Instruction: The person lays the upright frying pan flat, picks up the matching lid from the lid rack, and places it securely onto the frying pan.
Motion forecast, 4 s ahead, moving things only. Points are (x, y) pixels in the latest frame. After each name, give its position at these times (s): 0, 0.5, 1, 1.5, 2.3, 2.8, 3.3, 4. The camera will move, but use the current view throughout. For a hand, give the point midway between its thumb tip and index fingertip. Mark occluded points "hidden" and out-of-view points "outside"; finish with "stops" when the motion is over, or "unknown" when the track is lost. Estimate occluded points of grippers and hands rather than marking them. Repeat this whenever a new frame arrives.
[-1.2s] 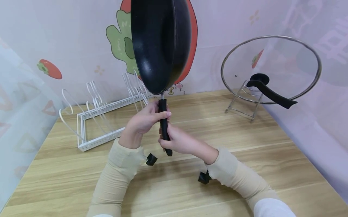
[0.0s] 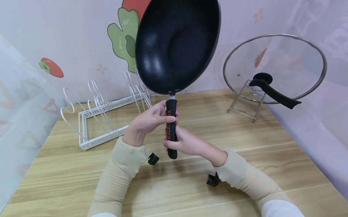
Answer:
black frying pan: (177, 48) (183, 53) (187, 59) (190, 65) (191, 73) (192, 79) (193, 83) (192, 91)
left hand: (177, 115) (178, 117) (180, 120) (183, 121) (185, 128) (186, 131) (187, 134) (188, 140)
right hand: (164, 141) (165, 143) (167, 146) (169, 148) (170, 153) (171, 156) (171, 159) (172, 163)

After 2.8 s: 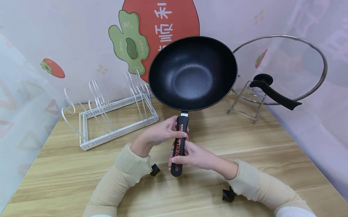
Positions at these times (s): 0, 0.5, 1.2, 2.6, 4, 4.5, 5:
black frying pan: (192, 80) (193, 84) (192, 92) (190, 103) (190, 109) stops
left hand: (186, 132) (187, 134) (188, 140) (186, 149) (187, 154) stops
right hand: (171, 156) (171, 160) (171, 164) (170, 172) (171, 176) (172, 177) (172, 179)

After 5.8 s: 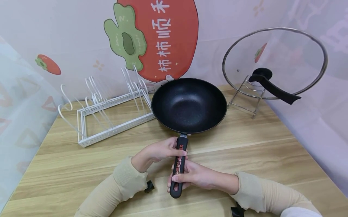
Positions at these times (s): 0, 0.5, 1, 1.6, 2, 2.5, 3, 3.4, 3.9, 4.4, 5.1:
left hand: (186, 153) (186, 153) (185, 152) (185, 150) (185, 148) (183, 148) (180, 148) (178, 147) (176, 140) (181, 121) (200, 91)
right hand: (171, 177) (171, 176) (169, 175) (170, 173) (170, 175) (171, 180) (177, 183) (182, 179) (188, 173) (198, 154) (214, 122)

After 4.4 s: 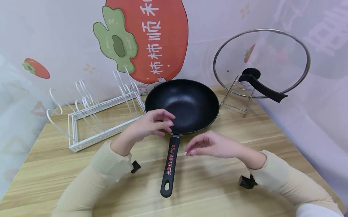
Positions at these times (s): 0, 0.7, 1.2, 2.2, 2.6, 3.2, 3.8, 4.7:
left hand: (173, 122) (190, 92) (206, 87) (219, 82) (220, 80) (226, 81) (230, 82) (236, 84)
right hand: (190, 154) (204, 122) (223, 101) (249, 74) stops

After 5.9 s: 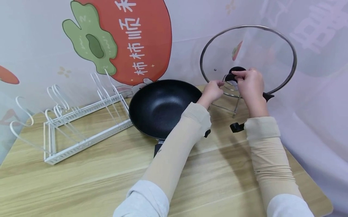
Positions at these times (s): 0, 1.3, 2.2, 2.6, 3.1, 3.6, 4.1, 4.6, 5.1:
glass lid with black handle: (249, 62) (250, 67) (252, 72) (253, 74) (253, 75) (254, 77) (254, 79) stops
small metal wire lid rack: (227, 95) (227, 102) (227, 106) (226, 107) (225, 110) (224, 112) (225, 113) stops
left hand: (223, 87) (224, 91) (224, 95) (224, 97) (223, 98) (223, 100) (223, 101) (222, 104) (222, 104)
right hand: (236, 73) (237, 78) (238, 84) (238, 86) (238, 88) (238, 89) (238, 91) (237, 94) (237, 94)

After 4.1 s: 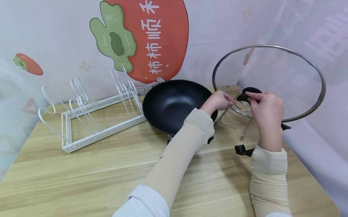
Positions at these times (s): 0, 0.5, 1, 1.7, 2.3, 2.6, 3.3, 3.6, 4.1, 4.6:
glass lid with black handle: (268, 84) (268, 86) (269, 86) (269, 86) (269, 84) (272, 82) (282, 75) (289, 72) (294, 66) (299, 61)
right hand: (251, 95) (250, 97) (250, 97) (246, 99) (248, 97) (250, 96) (259, 90) (262, 88) (265, 85) (268, 81)

